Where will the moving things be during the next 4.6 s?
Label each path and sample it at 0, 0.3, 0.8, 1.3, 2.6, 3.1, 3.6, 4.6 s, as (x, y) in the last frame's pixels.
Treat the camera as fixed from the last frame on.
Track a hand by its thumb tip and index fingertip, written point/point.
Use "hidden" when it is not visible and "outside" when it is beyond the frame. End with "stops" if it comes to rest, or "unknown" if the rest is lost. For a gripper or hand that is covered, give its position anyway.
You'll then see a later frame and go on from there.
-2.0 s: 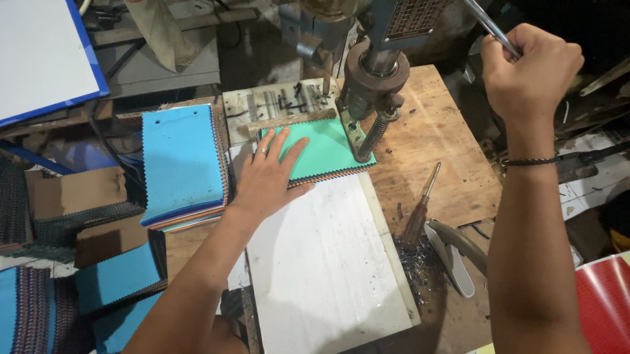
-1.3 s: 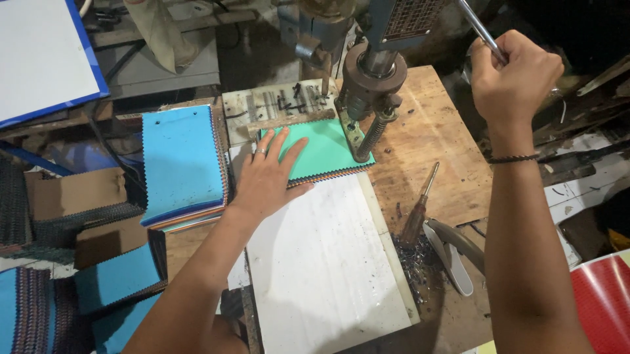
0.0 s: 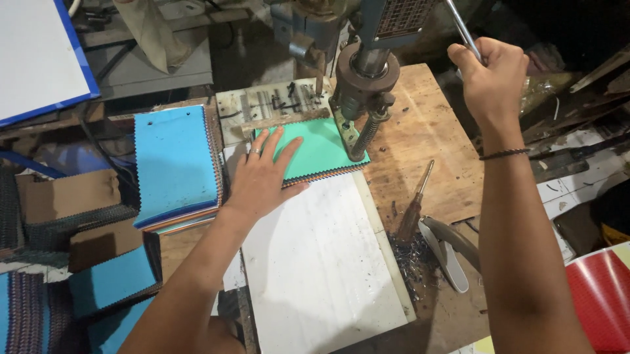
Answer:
metal drill press lever with red knob: (463, 29) (461, 30) (459, 30) (454, 29) (451, 31) (451, 33) (451, 36) (450, 39)
right hand: (452, 46)/(484, 76) (452, 42)/(484, 77) (459, 39)/(478, 74) (439, 40)/(474, 74) (445, 53)/(465, 75) (444, 52)/(461, 75) (444, 50)/(460, 76) (444, 46)/(455, 75)

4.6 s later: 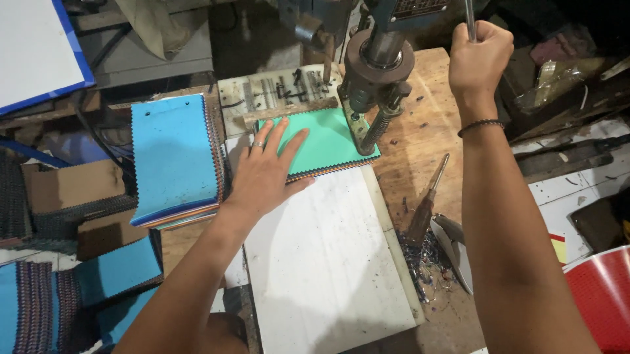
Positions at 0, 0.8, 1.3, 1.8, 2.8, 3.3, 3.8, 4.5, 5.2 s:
green and blue fabric swatch stack: (317, 142) (316, 142) (316, 144) (316, 143) (317, 144) (318, 145) (317, 140) (320, 151) (317, 273)
metal drill press lever with red knob: (471, 18) (469, 22) (467, 24) (466, 25) (473, 16) (475, 7) outside (475, 23) (475, 23)
screwdriver with brown handle: (428, 201) (428, 201) (428, 201) (428, 201) (428, 201) (428, 201) (428, 201) (436, 191) (458, 213)
black binder clip: hidden hidden hidden hidden hidden hidden hidden (251, 179) (266, 337)
left hand: (313, 180)/(304, 131) (311, 181)/(303, 131) (311, 182)/(303, 133) (311, 183)/(303, 134) (312, 181)/(304, 133) (311, 185)/(306, 136) (283, 180)/(293, 149) (306, 177)/(301, 175) (348, 229)/(306, 233)
right hand: (464, 26)/(475, 58) (463, 25)/(473, 54) (460, 15)/(470, 51) (459, 13)/(469, 49) (469, 27)/(482, 55) unknown

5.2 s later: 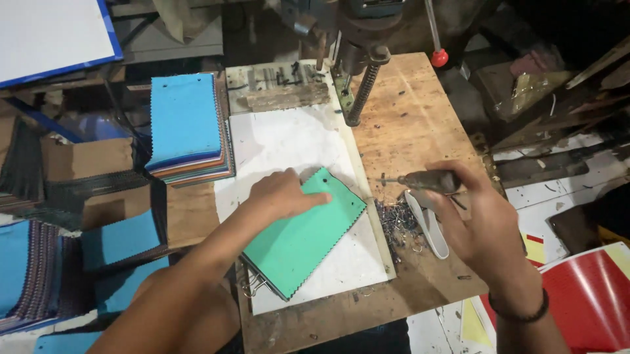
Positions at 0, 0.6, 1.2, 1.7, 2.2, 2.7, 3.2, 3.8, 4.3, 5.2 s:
green and blue fabric swatch stack: (303, 233) (308, 239) (308, 246) (312, 247) (309, 246) (311, 243) (304, 248) (302, 196) (325, 205) (327, 209)
screwdriver with brown handle: (421, 180) (396, 206) (368, 208) (386, 221) (378, 200) (398, 227) stops
black binder clip: (256, 283) (255, 285) (254, 287) (257, 290) (257, 290) (250, 285) (240, 282) hidden hidden (328, 276)
left hand: (331, 195)/(296, 201) (337, 190)/(307, 189) (335, 199)/(334, 194) (336, 201)/(334, 188) (329, 207)/(326, 177) (325, 205)/(319, 176) (313, 231)/(296, 199) (270, 243)/(278, 219) (326, 253)/(314, 210) (320, 249)/(301, 214)
right hand: (431, 197)/(434, 170) (410, 226)/(424, 197) (372, 230)/(373, 199) (410, 241)/(416, 209) (365, 190)/(366, 174) (331, 198)/(336, 195) (329, 214)/(332, 204) (352, 196)/(358, 165) (381, 180)/(383, 157) (371, 224)/(372, 207)

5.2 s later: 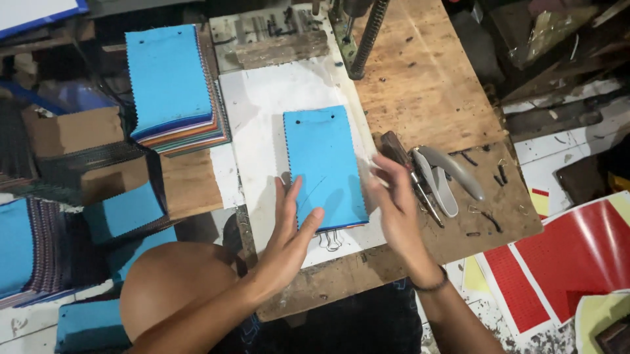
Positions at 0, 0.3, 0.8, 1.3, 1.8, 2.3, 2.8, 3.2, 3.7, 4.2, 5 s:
black binder clip: (330, 238) (339, 238) (335, 239) (376, 237) (418, 236) (418, 236) (418, 236) (418, 236) (418, 236) hidden hidden
left hand: (320, 211)/(298, 176) (322, 210)/(303, 176) (326, 217)/(307, 176) (288, 222)/(281, 212) (331, 283)/(318, 248) (335, 275)/(315, 238) (337, 274)/(314, 241) (340, 270)/(319, 237) (339, 266)/(315, 233) (298, 243)/(291, 222) (305, 182)/(285, 189)
right hand: (374, 183)/(375, 164) (354, 236)/(342, 243) (335, 243)/(327, 265) (407, 235)/(433, 212) (342, 229)/(323, 211) (331, 226)/(322, 208) (325, 224)/(319, 206) (325, 224)/(321, 205) (327, 222)/(323, 205) (357, 201)/(351, 181) (331, 172)/(353, 170)

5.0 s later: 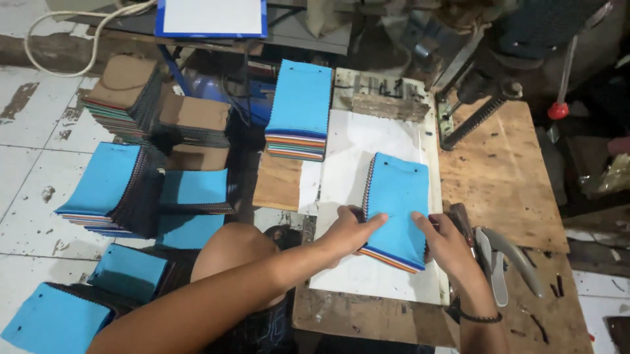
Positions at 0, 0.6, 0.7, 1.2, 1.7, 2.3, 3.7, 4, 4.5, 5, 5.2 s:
green and blue fabric swatch stack: (396, 210) (386, 164) (369, 125) (304, 89) stops
left hand: (386, 213)/(356, 215) (370, 168)/(358, 155) (354, 134)/(335, 119) (283, 92)/(271, 97) (292, 97)/(277, 96) (291, 102)/(274, 99) (220, 132)/(247, 112) (212, 139)/(225, 130) (191, 173)/(192, 175) (203, 189)/(197, 185) (202, 190)/(197, 184)
right hand: (408, 214)/(421, 222) (407, 165)/(419, 159) (382, 125)/(396, 118) (309, 86)/(325, 83) (309, 89)/(327, 90) (314, 92)/(329, 92) (335, 130)/(324, 106) (221, 100)/(212, 76) (215, 119)/(224, 118) (223, 114)/(233, 121) (215, 112)/(228, 119)

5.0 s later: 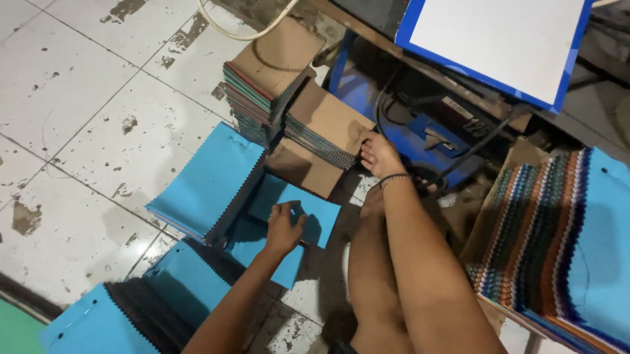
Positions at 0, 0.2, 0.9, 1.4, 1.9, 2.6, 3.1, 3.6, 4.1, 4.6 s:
brown-topped fabric swatch stack: (332, 117) (330, 117) (321, 114) (339, 139) outside outside outside outside outside outside
left hand: (304, 216)/(297, 203) (303, 216)/(298, 203) (306, 217)/(300, 200) (300, 212)/(279, 190) outside outside outside outside outside outside
right hand: (363, 133)/(365, 141) (357, 127)/(361, 136) (346, 124)/(357, 129) (334, 134)/(352, 124) outside outside outside outside outside outside

